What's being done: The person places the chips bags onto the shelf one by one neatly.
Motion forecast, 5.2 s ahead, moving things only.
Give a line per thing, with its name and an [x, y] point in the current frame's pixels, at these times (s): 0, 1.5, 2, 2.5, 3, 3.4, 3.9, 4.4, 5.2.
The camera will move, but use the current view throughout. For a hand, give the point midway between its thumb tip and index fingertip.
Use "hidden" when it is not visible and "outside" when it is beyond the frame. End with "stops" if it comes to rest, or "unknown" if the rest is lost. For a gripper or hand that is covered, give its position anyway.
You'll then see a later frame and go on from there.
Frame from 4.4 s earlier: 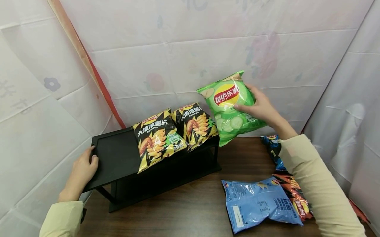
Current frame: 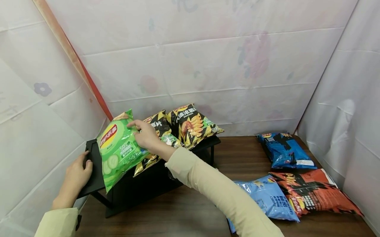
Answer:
green Lay's cucumber chips bag: [119, 149] [111, 153] [106, 154] [106, 155] [105, 155] stops
right hand: [124, 130] [116, 151] [112, 155] [116, 157] [117, 160] [118, 161] [129, 166] [133, 164] [146, 147]

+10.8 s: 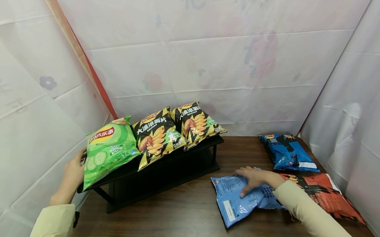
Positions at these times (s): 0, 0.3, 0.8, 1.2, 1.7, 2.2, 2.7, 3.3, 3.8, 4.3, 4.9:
light blue Lay's lime chips bag: [246, 196] [246, 197] [244, 197] [241, 191] [243, 183] [244, 179] [244, 179] [243, 178] [243, 174] [244, 172] [246, 172]
right hand: [232, 185] [237, 190] [235, 191] [232, 186] [231, 175] [232, 168] [232, 163] [231, 161] [228, 161] [227, 161] [222, 168]

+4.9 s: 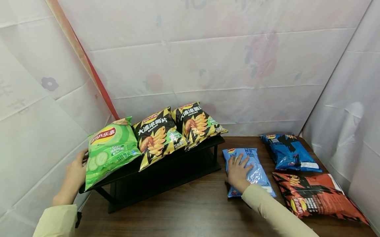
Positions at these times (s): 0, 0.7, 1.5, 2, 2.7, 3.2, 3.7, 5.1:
light blue Lay's lime chips bag: [247, 172] [248, 172] [249, 169] [249, 168] [246, 165] [241, 160] [242, 157] [257, 160]
right hand: [224, 168] [226, 165] [229, 160] [233, 157] [238, 149] [242, 145] [245, 144] [261, 149]

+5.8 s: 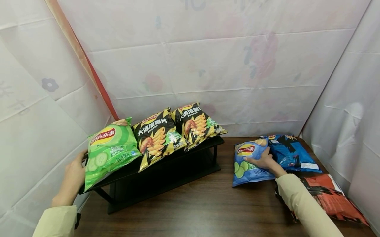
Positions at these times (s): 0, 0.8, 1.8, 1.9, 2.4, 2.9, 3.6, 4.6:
right hand: [255, 154] [255, 154] [251, 155] [251, 155] [250, 156] [249, 154] [249, 151] [247, 150]

